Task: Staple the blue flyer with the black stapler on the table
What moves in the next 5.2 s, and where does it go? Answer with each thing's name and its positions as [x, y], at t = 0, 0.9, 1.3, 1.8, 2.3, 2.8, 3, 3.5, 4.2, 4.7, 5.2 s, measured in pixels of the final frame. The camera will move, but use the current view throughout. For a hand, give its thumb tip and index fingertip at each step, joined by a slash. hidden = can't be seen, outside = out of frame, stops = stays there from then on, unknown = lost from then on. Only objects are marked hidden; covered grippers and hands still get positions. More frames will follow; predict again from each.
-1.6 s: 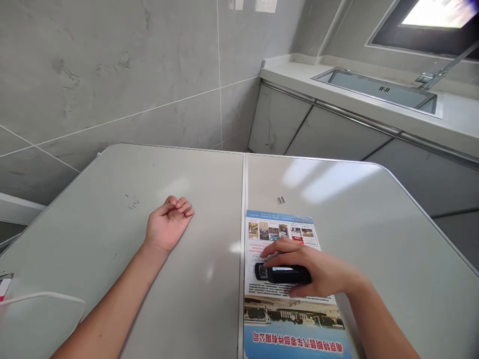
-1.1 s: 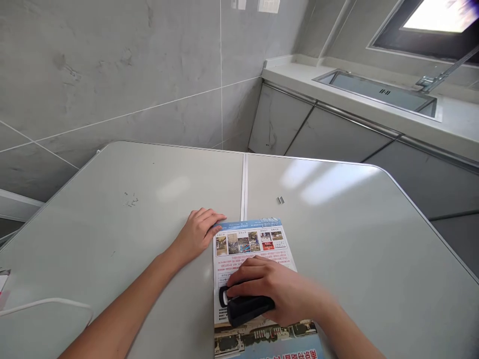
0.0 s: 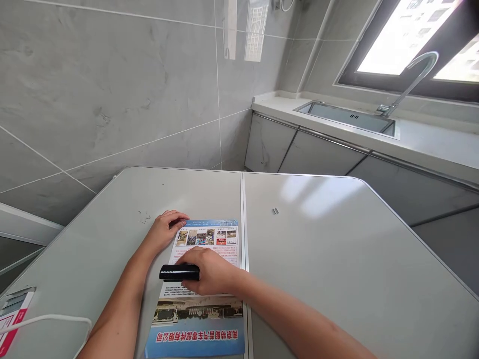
small silver staple strips: [275, 211] [249, 203] [210, 205] stops
left hand: [185, 222]/[189, 221] [185, 219]/[190, 220] [185, 220]/[190, 221] [186, 221]/[190, 222] [188, 221]/[178, 226] [172, 211]/[163, 228] [176, 215]/[161, 231] [175, 214]/[159, 230] [174, 209]/[163, 226] [183, 216]/[172, 230] [169, 224]/[160, 243]
right hand: [183, 289]/[173, 273] [250, 204]/[244, 201] [208, 208]/[204, 206] [304, 209]/[305, 218] [307, 210]/[318, 220] [305, 231]/[316, 231] [303, 231]/[315, 230] [291, 230]/[309, 234] [297, 213]/[311, 224] [295, 214]/[309, 226] [281, 220]/[297, 230]

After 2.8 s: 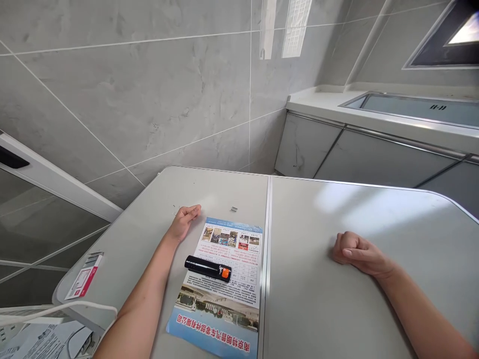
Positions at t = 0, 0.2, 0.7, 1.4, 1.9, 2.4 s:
left hand: [199, 208]/[191, 222] [202, 211]/[189, 224] [201, 211]/[188, 223] [201, 206]/[191, 220] [208, 213]/[198, 225] [196, 220]/[188, 235]
right hand: [344, 251]/[361, 253] [341, 250]/[359, 253] [324, 247]/[349, 255] [334, 228]/[354, 244] [331, 229]/[351, 246] [312, 233]/[333, 248]

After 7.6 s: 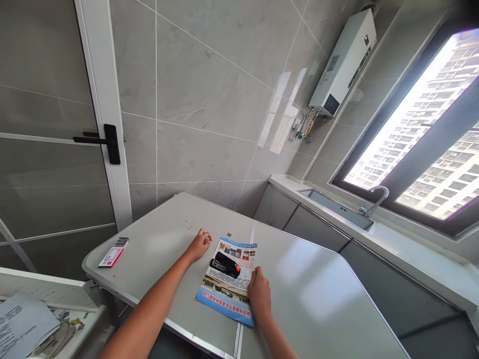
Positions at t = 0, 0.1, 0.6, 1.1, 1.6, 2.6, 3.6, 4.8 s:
blue printed flyer: [231, 274] [233, 277] [262, 292] [279, 299] [279, 301] [279, 301] [279, 303] [275, 299]
black stapler with orange button: [225, 264] [228, 267] [256, 280] [273, 287] [271, 291] [271, 291] [269, 291] [264, 288]
small silver staple strips: [229, 234] [229, 234] [229, 234] [229, 234] [229, 234] [236, 234] [278, 250] [279, 250]
left hand: [210, 240]/[212, 241] [210, 240]/[212, 241] [209, 240]/[211, 241] [211, 240]/[211, 242] [210, 242]/[212, 245] [234, 233]/[238, 235] [263, 271]/[270, 266] [273, 251]/[280, 251]
right hand: [255, 271]/[252, 276] [258, 274]/[255, 279] [287, 290]/[284, 296] [302, 297]/[301, 303] [305, 273]/[305, 278] [301, 266]/[300, 271] [283, 264]/[281, 267] [293, 260]/[291, 264]

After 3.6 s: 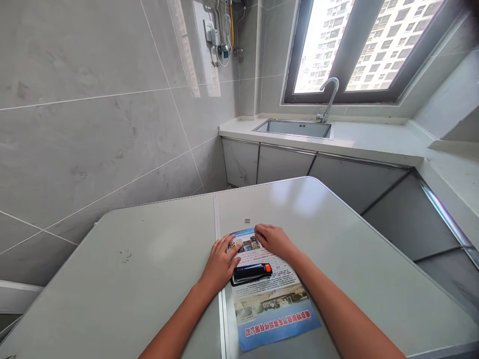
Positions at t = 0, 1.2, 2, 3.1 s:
small silver staple strips: [248, 220] [248, 221] hidden [197, 224]
left hand: [238, 257]/[243, 246] [243, 226]/[249, 220] [197, 223]/[203, 220] unknown
right hand: [257, 234]/[257, 237] [265, 224]/[265, 228] [264, 225]/[264, 229] [259, 229]/[259, 229]

